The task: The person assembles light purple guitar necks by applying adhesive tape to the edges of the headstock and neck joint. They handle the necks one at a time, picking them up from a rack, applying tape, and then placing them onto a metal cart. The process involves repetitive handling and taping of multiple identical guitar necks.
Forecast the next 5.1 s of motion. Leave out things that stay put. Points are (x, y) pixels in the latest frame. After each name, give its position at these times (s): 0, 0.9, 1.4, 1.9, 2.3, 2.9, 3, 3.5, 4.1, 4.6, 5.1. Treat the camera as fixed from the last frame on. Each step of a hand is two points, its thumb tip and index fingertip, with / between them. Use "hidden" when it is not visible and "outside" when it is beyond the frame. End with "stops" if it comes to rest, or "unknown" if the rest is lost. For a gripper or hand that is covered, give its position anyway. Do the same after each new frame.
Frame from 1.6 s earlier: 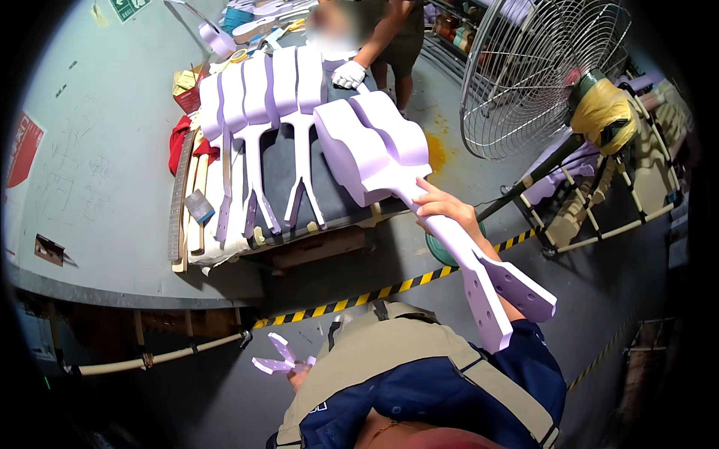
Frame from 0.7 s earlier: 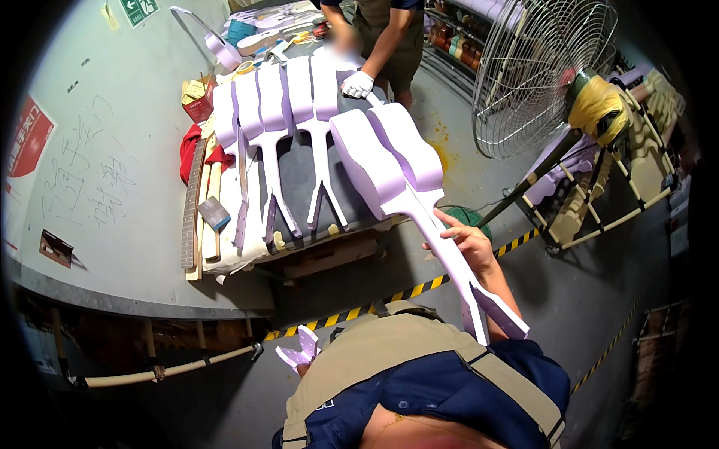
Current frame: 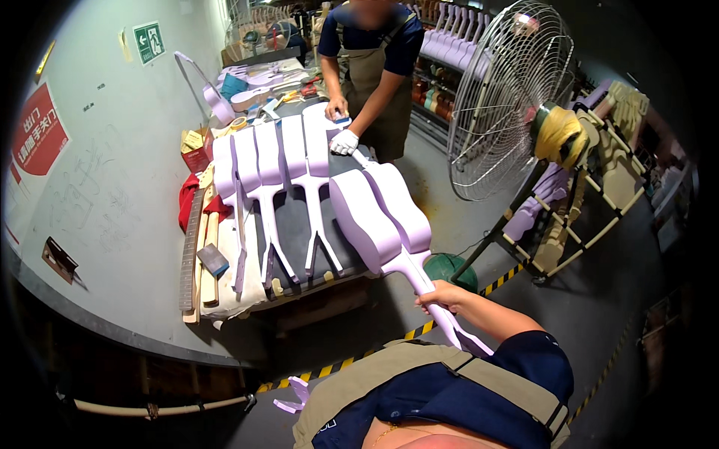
pair of light purple guitars: (391, 238) (404, 231) (377, 173) (358, 167) (351, 167) (350, 169) (353, 161) stops
pair of light purple guitars: (295, 397) (293, 397) (280, 394) (289, 408) (287, 420) (297, 410) (293, 406) (272, 438) (258, 370) (259, 235) (256, 141)
left hand: (313, 387)/(303, 385) (303, 413)/(293, 411) (304, 399)/(293, 399) (320, 410)/(308, 412) (321, 416)/(310, 418) (321, 413)/(309, 414) (318, 411)/(306, 413) (301, 387)/(290, 382) (367, 355)/(360, 350) (374, 310)/(367, 298) (327, 197)/(309, 168)
right hand: (416, 300)/(416, 295) (420, 298)/(421, 291) (382, 222)/(384, 220) (356, 215)/(359, 213) (348, 217)/(351, 213) (355, 196)/(357, 204) (367, 188)/(372, 189) (299, 387)/(260, 383) (371, 357)/(368, 345) (349, 295)/(351, 282) (331, 247)/(331, 228)

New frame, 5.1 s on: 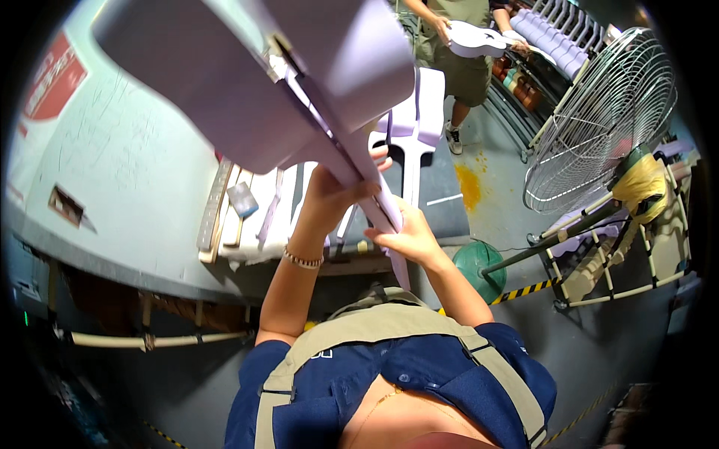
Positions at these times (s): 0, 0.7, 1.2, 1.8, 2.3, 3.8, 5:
pair of light purple guitars: (298, 95) (380, 34) (415, 22) (421, 32) (403, 58) (389, 54) hidden
left hand: (379, 185)/(366, 137) (421, 94)/(412, 83) (351, 202)/(351, 182) (295, 217)/(287, 212) (311, 204)/(302, 205) (304, 236)/(298, 226) (477, 441)/(495, 433)
right hand: (370, 233)/(375, 209) (398, 125)/(414, 104) (446, 90)/(457, 73) (450, 74)/(455, 66) (436, 96)/(437, 90) (491, 106)/(486, 105) (479, 443)/(478, 437)

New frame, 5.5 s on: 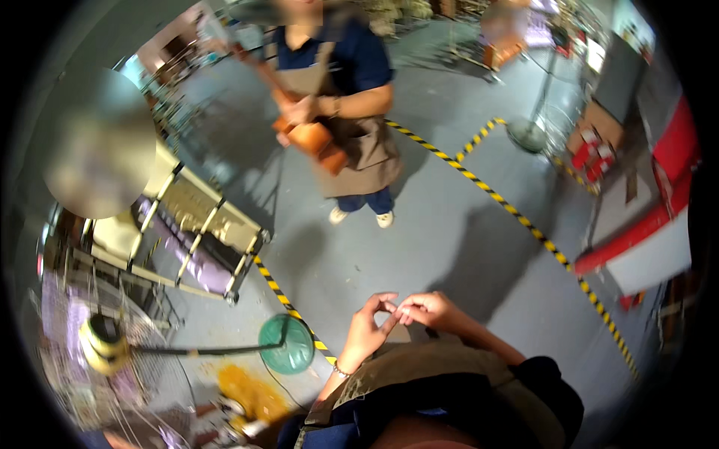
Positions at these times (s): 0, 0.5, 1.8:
left hand: (399, 313)/(393, 296) (446, 219)/(448, 205) (462, 51)/(462, 50)
right hand: (406, 309)/(400, 310) (450, 218)/(446, 221) (464, 54)/(462, 56)

